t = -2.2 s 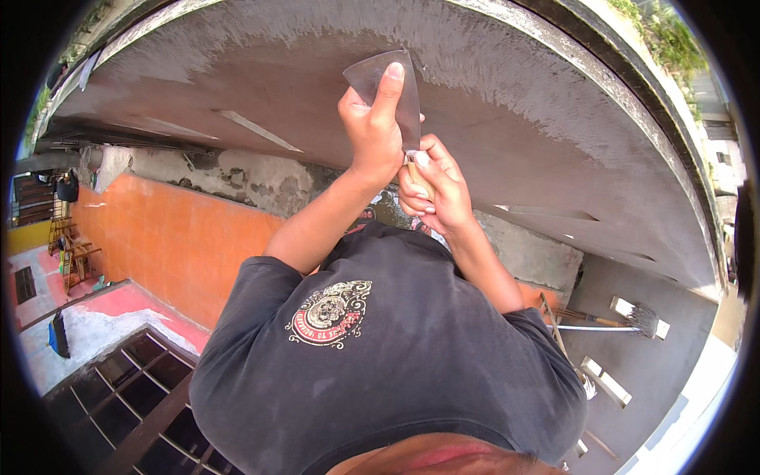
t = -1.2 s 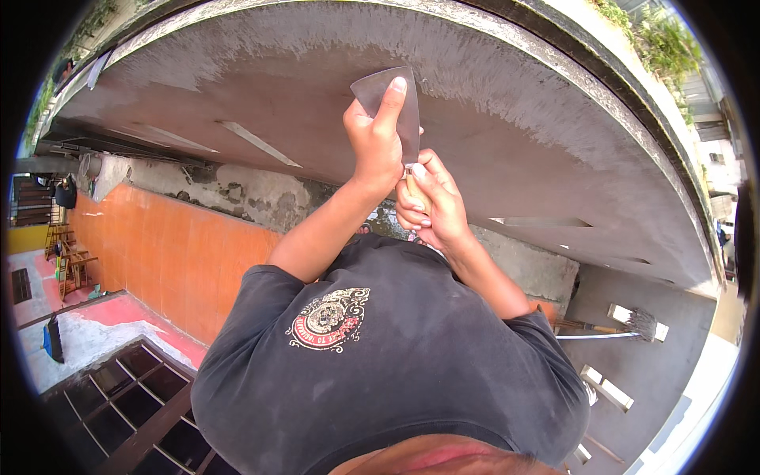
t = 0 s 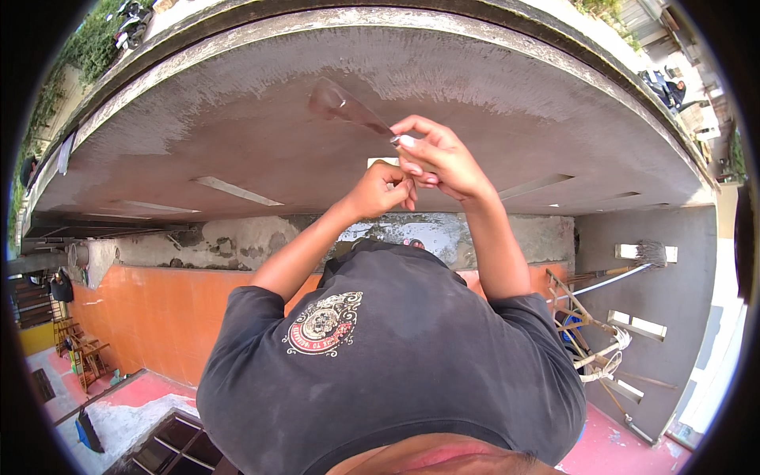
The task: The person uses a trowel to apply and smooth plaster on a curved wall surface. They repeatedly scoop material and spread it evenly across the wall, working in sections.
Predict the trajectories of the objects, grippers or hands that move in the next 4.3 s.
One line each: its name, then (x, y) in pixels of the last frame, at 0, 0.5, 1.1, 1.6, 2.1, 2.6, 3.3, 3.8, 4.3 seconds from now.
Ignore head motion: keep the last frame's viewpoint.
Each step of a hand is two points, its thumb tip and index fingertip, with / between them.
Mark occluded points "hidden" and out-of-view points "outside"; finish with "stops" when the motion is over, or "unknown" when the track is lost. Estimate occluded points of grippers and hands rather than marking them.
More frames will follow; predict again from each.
metal scraper trowel with wooden handle: (366, 119) (308, 158) (394, 175) (411, 196) (489, 187) (389, 189) (358, 185) (460, 173) (526, 142)
left hand: (409, 179)/(414, 192) (404, 196)/(408, 200) (385, 189)/(421, 196) (396, 201)/(420, 202) (422, 239)/(434, 228) (383, 245)/(388, 222) (350, 238)/(359, 200) (436, 225)/(450, 186) (501, 199)/(509, 170)
right hand: (422, 140)/(408, 138) (341, 173)/(337, 164) (399, 197)/(410, 186) (416, 220)/(431, 210) (469, 211)/(478, 201) (370, 217)/(414, 182) (342, 198)/(358, 172) (456, 182)/(479, 153) (526, 153)/(546, 123)

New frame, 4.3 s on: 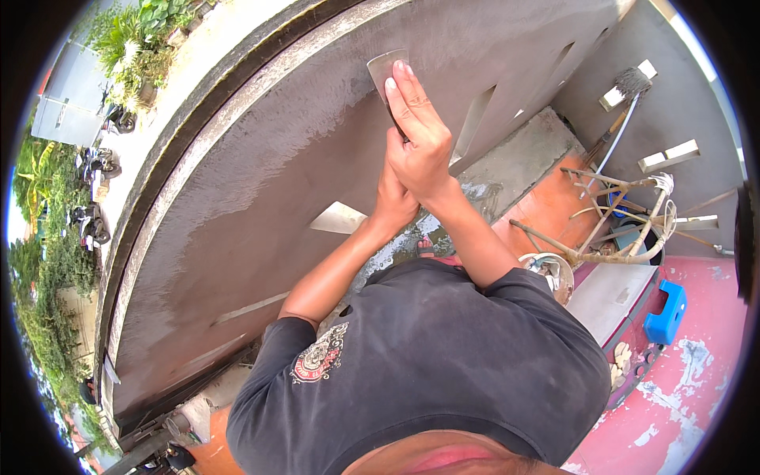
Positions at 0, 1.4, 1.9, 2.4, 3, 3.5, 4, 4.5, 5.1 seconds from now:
metal scraper trowel with wooden handle: (399, 114) (388, 122) (391, 135) (413, 138) (398, 133) (388, 137) (387, 118) (388, 135) (393, 124)
left hand: (428, 176)/(415, 146) (405, 191)/(402, 160) (416, 200)/(418, 172) (416, 203)/(411, 172) (423, 183)/(410, 155) (426, 193)/(415, 164) (419, 181)/(412, 151) (422, 194)/(421, 169) (418, 184)/(417, 159)
right hand: (403, 127)/(386, 90) (394, 137)/(379, 95) (399, 145)/(380, 103) (401, 150)/(420, 109) (399, 142)/(393, 100) (396, 135)/(380, 99) (392, 126)/(378, 87) (399, 143)/(380, 101) (399, 133)/(381, 88)

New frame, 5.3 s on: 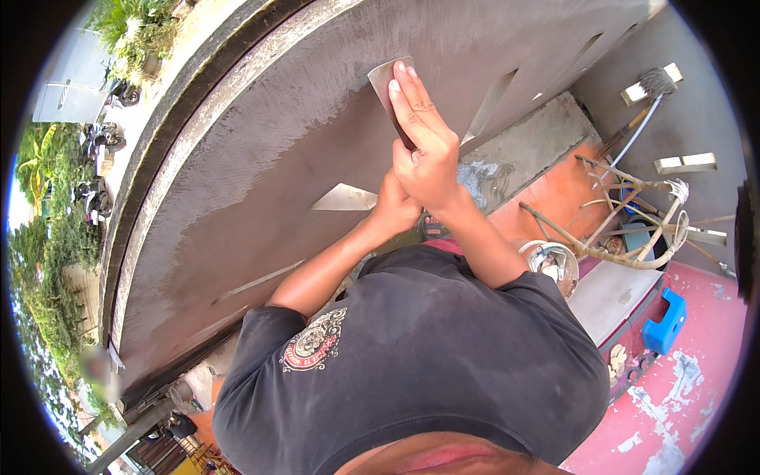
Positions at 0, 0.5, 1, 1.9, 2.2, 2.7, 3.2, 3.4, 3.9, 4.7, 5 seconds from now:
metal scraper trowel with wooden handle: (404, 122) (405, 120) (406, 145) (416, 85) (428, 92) (311, 187) (303, 191) (304, 140) (299, 219) (287, 225) (281, 228)
left hand: (431, 181)/(430, 153) (439, 170)/(431, 139) (439, 191)/(441, 177) (395, 228)/(404, 205) (368, 256)/(378, 243) (332, 286)/(340, 276) (321, 294)/(328, 285) (316, 281)/(321, 270) (274, 214)/(279, 201) (247, 218)/(256, 213) (239, 221)/(248, 215)
right hand: (410, 136)/(388, 85) (410, 124)/(389, 80) (408, 170)/(418, 117) (406, 100)/(414, 57) (411, 109)/(425, 64) (323, 202)/(294, 185) (311, 194)/(283, 182) (310, 165)/(284, 137) (323, 240)/(305, 207) (318, 218)/(295, 219) (310, 224)/(285, 222)

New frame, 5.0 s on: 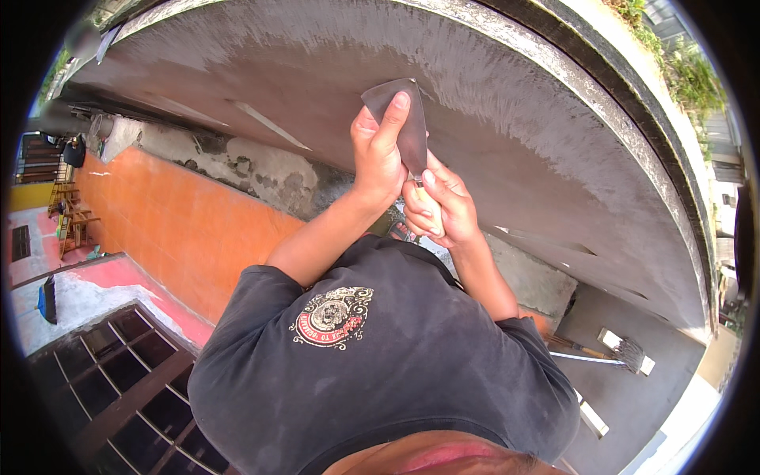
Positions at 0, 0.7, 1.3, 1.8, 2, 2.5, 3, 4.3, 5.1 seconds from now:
metal scraper trowel with wooden handle: (412, 147) (417, 158) (420, 157) (412, 155) (416, 152) (423, 159) (410, 143) (423, 166) (420, 164)
left hand: (401, 99)/(407, 105) (408, 104)/(412, 110) (403, 97)/(409, 109) (405, 105)/(410, 113) (400, 97)/(406, 105) (408, 96)/(412, 105) (401, 91)/(403, 103) (414, 117)/(416, 120) (418, 112)/(420, 116)

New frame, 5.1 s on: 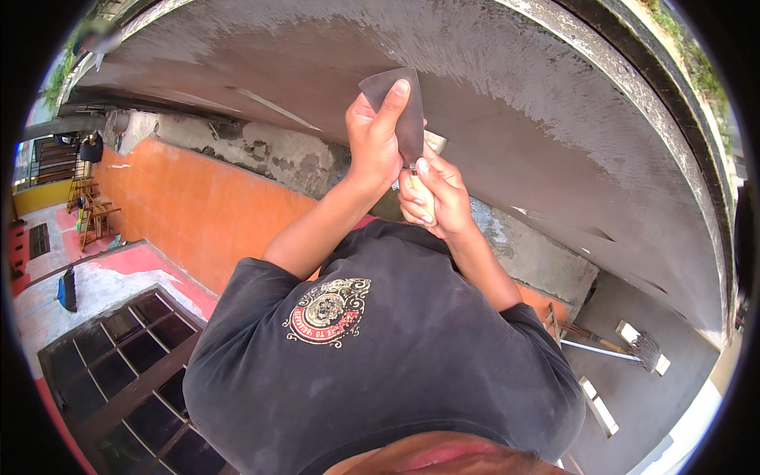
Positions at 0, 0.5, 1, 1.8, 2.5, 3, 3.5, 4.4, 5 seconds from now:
metal scraper trowel with wooden handle: (407, 137) (400, 122) (394, 121) (372, 114) (383, 124) (388, 123) (401, 132) (404, 134) (388, 115)
left hand: (399, 82)/(405, 86) (385, 74)/(393, 77) (366, 57)/(375, 71) (356, 59)/(366, 63) (359, 63)/(367, 71) (374, 72)/(380, 85) (381, 75)/(388, 84) (383, 75)/(389, 94) (363, 64)/(378, 79)
right hand: (422, 157)/(404, 124) (420, 153)/(398, 120) (412, 142)/(388, 107) (394, 136)/(371, 105) (399, 142)/(376, 109) (405, 149)/(387, 117) (411, 151)/(390, 117) (413, 154)/(393, 124) (410, 143)/(393, 110)

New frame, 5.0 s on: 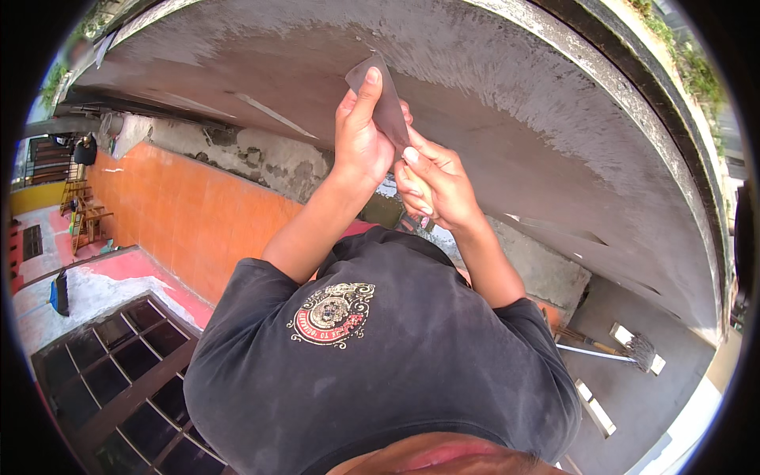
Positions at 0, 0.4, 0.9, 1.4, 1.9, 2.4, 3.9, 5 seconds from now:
metal scraper trowel with wooden handle: (393, 123) (462, 133) (520, 151) (382, 133) (360, 136) (406, 133) (387, 127) (384, 116)
left hand: (371, 73)/(384, 88) (401, 128)/(415, 134) (342, 142)/(354, 142) (315, 166)/(317, 159) (351, 130)/(354, 123) (391, 114)/(401, 113) (367, 95)/(375, 99) (367, 95)/(378, 102)
right hand: (414, 152)/(397, 119) (479, 159)/(461, 125) (529, 182)/(503, 141) (388, 168)/(380, 123) (364, 186)/(361, 132) (416, 165)/(403, 130) (404, 157)/(380, 115) (403, 152)/(381, 118)

